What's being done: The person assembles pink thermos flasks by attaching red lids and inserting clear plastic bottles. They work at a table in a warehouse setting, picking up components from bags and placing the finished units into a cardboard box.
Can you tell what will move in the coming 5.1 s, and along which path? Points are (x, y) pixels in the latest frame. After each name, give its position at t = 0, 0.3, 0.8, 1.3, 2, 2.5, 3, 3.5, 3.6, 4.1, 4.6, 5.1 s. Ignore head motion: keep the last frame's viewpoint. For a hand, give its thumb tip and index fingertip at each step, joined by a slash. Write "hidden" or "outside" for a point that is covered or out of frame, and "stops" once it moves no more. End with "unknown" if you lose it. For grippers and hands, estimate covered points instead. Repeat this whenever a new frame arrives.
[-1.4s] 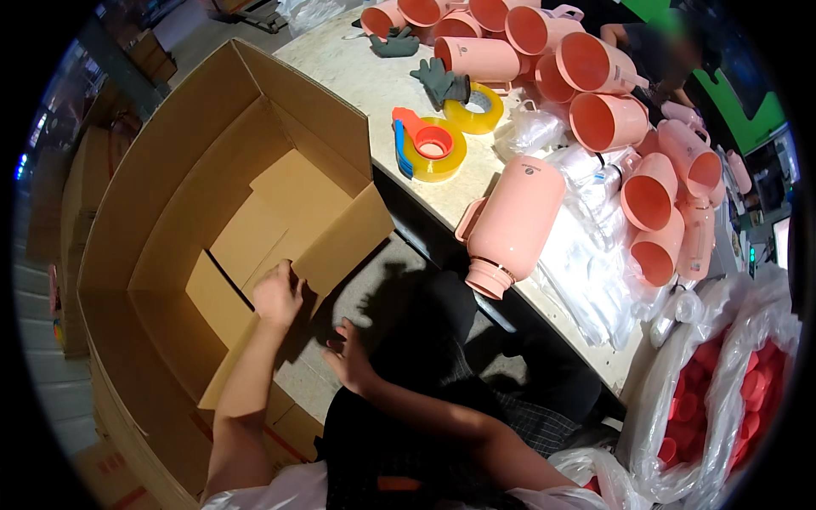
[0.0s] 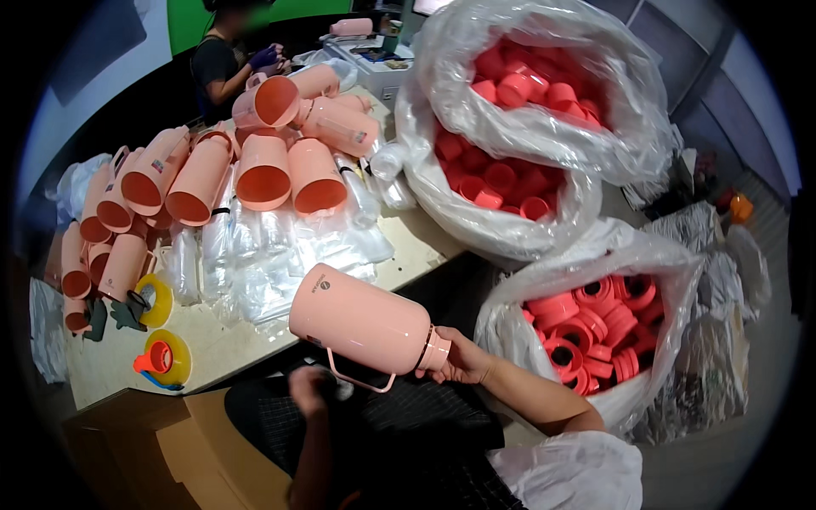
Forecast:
pink thermos flask: (363, 325) (365, 383) (370, 330) (442, 209) (377, 235) (378, 231) (339, 313) (337, 380) (365, 390) (412, 394) (379, 387) (391, 407)
red cup lid: hidden hidden hidden hidden (520, 177) (439, 179) (406, 289) (401, 385) hidden hidden hidden hidden
red ring-shaped flask base: hidden hidden hidden hidden hidden hidden hidden hidden hidden hidden (599, 374) (411, 353)
large plastic sack of red cup lids: (542, 89) (542, 89) (560, 96) (563, 128) (514, 147) stops
left hand: (311, 375)/(317, 371) (297, 390)/(307, 384) (298, 332)/(307, 327) (377, 214)/(386, 210) (312, 253)/(323, 245) (314, 245)/(323, 240) (267, 333)/(280, 325) (275, 394)/(278, 406) (329, 392)/(306, 401) (402, 405)/(398, 368) (334, 403)/(335, 395) (357, 416)/(357, 397)
right hand: (442, 324)/(412, 345) (459, 294)/(468, 275) (536, 184)/(536, 184) (518, 240)/(524, 230) (503, 185)/(520, 156) (440, 206)/(445, 179) (438, 263)/(408, 261) (409, 377)/(394, 367) (425, 404)/(422, 382) (503, 402)/(508, 385) (584, 375)/(591, 369) (440, 385)/(428, 341)

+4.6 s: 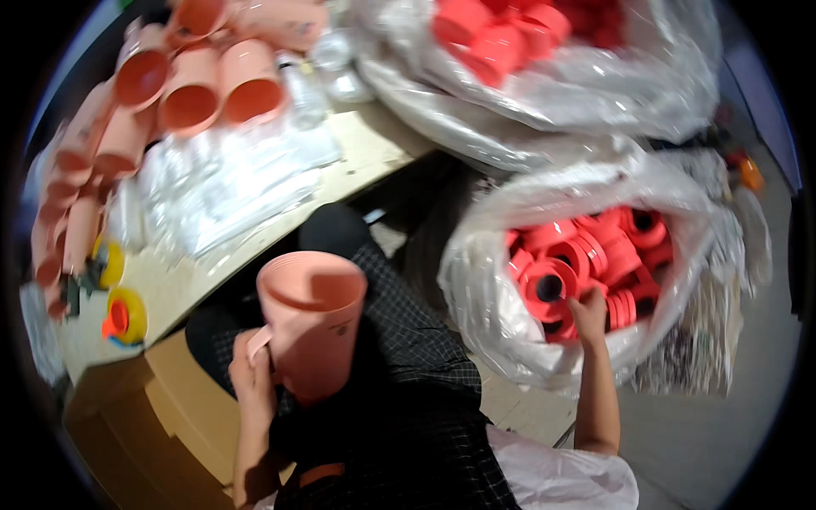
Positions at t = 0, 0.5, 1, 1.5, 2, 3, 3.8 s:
pink thermos flask: (311, 321) (329, 349) (327, 340) (335, 341) (309, 334) (306, 321) (305, 324)
red ring-shaped flask base: (588, 301) (335, 281) (326, 288) (313, 319) (307, 276) (342, 289) (343, 291)
left hand: (264, 345)/(271, 332) (290, 359)/(289, 335) (324, 373)/(298, 345) (329, 375)/(304, 349) (322, 380)/(302, 356) (258, 156)/(257, 148) (273, 210)/(248, 193)
right hand: (571, 299)/(579, 293) (375, 322)/(354, 265) (336, 315)/(323, 273) (297, 307)/(267, 265) (330, 305)/(316, 272) (306, 279)/(296, 267) (312, 275)/(300, 262)

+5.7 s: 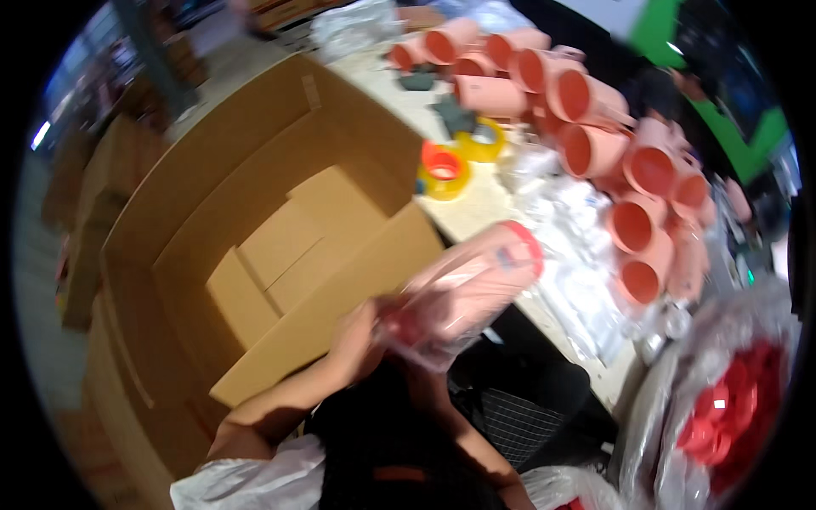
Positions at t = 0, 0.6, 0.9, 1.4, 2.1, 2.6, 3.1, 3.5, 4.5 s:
pink thermos flask: (459, 291) (343, 240) hidden hidden hidden hidden hidden hidden (226, 343)
pink thermos flask: (645, 268) (645, 268) (645, 268) (597, 299) (528, 317) (524, 353) (520, 405) (503, 405) (497, 416)
red cup lid: (398, 325) (294, 310) hidden hidden hidden hidden hidden hidden hidden
red cup lid: hidden hidden hidden hidden (613, 378) (557, 415) hidden hidden (452, 399)
red ring-shaped flask base: (523, 247) (394, 179) hidden hidden hidden hidden hidden hidden hidden
red ring-shaped flask base: hidden hidden hidden hidden hidden hidden hidden outside (559, 419)
small clear plastic bag: (453, 300) (346, 237) hidden hidden hidden hidden hidden hidden (227, 340)
left hand: (400, 331)/(402, 307) (320, 246)/(321, 210) (236, 331)/(233, 324) (442, 294)/(469, 277) (495, 274)/(505, 275) (496, 315)/(493, 319) (526, 392)/(547, 371) (487, 389)/(498, 366) (468, 430)/(487, 411)
right hand: (411, 350)/(408, 333) (389, 369)/(401, 323) (574, 300)/(594, 288) (614, 311)/(626, 297) (628, 387)/(622, 366) (563, 408)/(556, 393) outside outside (540, 430)/(561, 413)

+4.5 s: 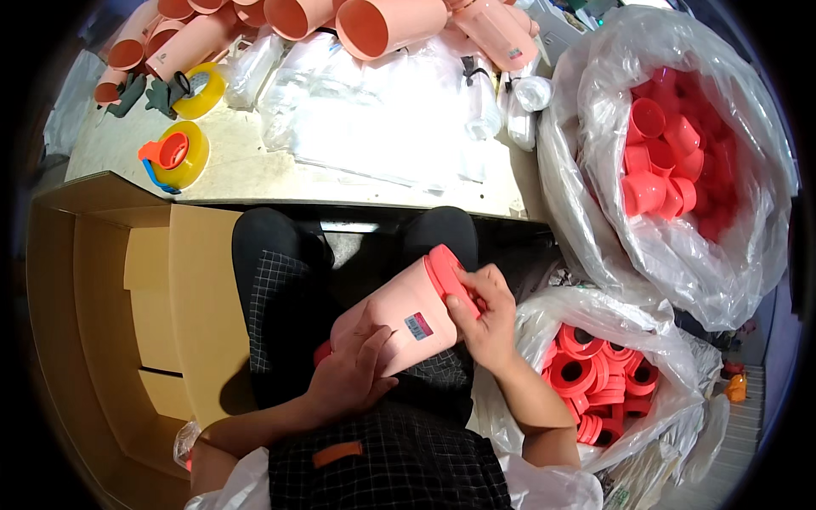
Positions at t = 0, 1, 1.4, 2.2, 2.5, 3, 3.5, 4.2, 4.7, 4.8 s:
pink thermos flask: (395, 321) (390, 314) (390, 314) (390, 314) (381, 306) (150, 341) (187, 435) hidden hidden hidden
pink thermos flask: (389, 23) (389, 23) (389, 23) (389, 23) (389, 23) (389, 23) (389, 23) (307, 182) (348, 196) (354, 202)
red cup lid: (324, 354) (339, 335) hidden hidden hidden (182, 419) (178, 460) hidden hidden hidden
red cup lid: hidden hidden hidden hidden hidden hidden hidden (660, 191) (650, 195) (595, 191)
red ring-shaped flask base: (454, 282) (458, 287) (458, 287) (458, 287) (401, 270) (121, 292) hidden hidden hidden hidden
small clear plastic bag: hidden (399, 144) (426, 147) (457, 221) (409, 282) (143, 333) (186, 429) hidden hidden hidden
left hand: (379, 358)/(379, 326) (387, 184)/(385, 180) (410, 125)/(413, 139) (389, 221)/(389, 205) (340, 322)/(332, 286) (139, 385)/(120, 359) (189, 428)/(182, 410) (282, 235)/(290, 217) (286, 215)/(294, 197) (290, 217)/(301, 199)
right hand: (442, 309)/(453, 273) (449, 248)/(444, 226) (443, 206)/(441, 208) (506, 231)/(505, 234) (409, 316)/(411, 305) (287, 422)/(244, 393) (335, 159)/(347, 134) (605, 186)/(627, 164) (649, 198)/(657, 193) (622, 205)/(608, 181)

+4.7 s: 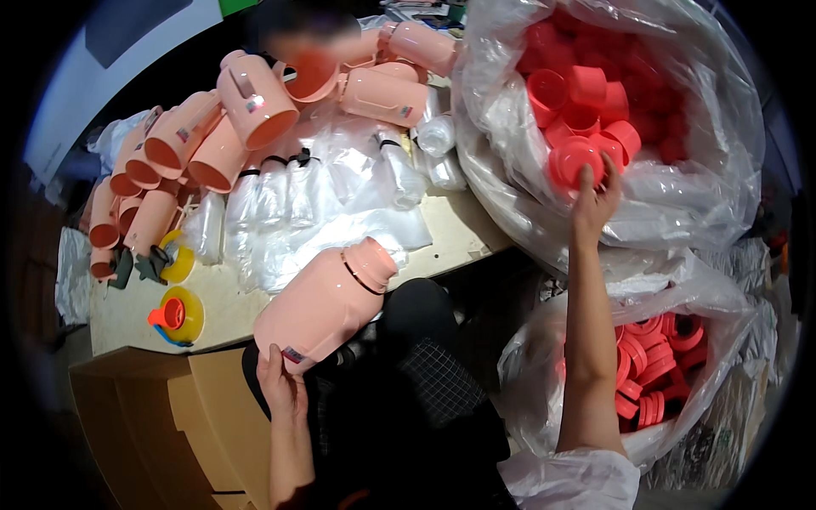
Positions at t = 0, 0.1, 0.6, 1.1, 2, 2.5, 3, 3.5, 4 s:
pink thermos flask: (323, 306) (328, 310) (340, 347) (304, 375) (395, 393) (379, 410) (386, 414) (351, 418) (378, 402)
pink thermos flask: (256, 99) (256, 99) (256, 99) (256, 99) (256, 99) (256, 99) (256, 99) (256, 99) (375, 213)
red cup lid: (576, 163) (508, 203) (399, 316) hidden hidden hidden hidden hidden (318, 435)
red ring-shaped flask base: hidden hidden hidden hidden (480, 326) (410, 371) (440, 377) (398, 388) (427, 367)
left hand: (269, 345)/(272, 328) (271, 347)/(277, 329) (283, 367)/(289, 353) (282, 386)/(262, 386) (344, 409)/(350, 391) (344, 417)/(346, 399) (368, 440)/(360, 416) (336, 431)/(333, 411) (360, 218)/(335, 184)
right hand: (580, 166)/(590, 153) (548, 196)/(528, 178) (405, 332)/(407, 274) (463, 367)/(469, 333) (475, 368)/(499, 320) (417, 425)/(403, 378) (491, 275)/(440, 290) (422, 447)/(396, 396) (404, 351)/(386, 324)

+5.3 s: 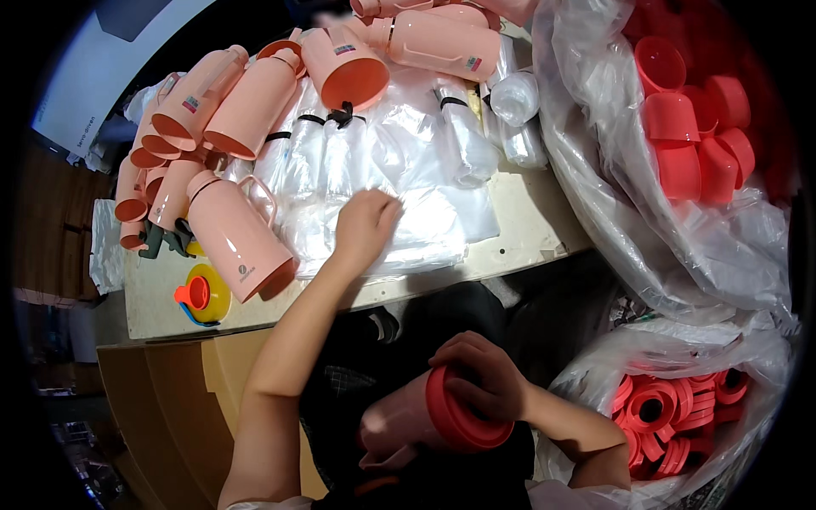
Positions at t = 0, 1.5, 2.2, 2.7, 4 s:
pink thermos flask: (411, 418) (416, 411) (416, 411) (416, 411) (237, 481)
red cup lid: hidden hidden hidden (337, 459) (228, 505)
small clear plastic bag: (408, 229) (419, 209) (363, 176) (409, 248) (232, 481)
left hand: (396, 208)/(393, 208) (398, 258)/(389, 229) (305, 212)/(303, 194) (358, 319)/(363, 312) (241, 477)/(236, 468)
right hand: (450, 383)/(439, 363) (447, 241)/(448, 243) (431, 257)/(441, 237) (503, 262)/(498, 255) (361, 440)/(340, 423)

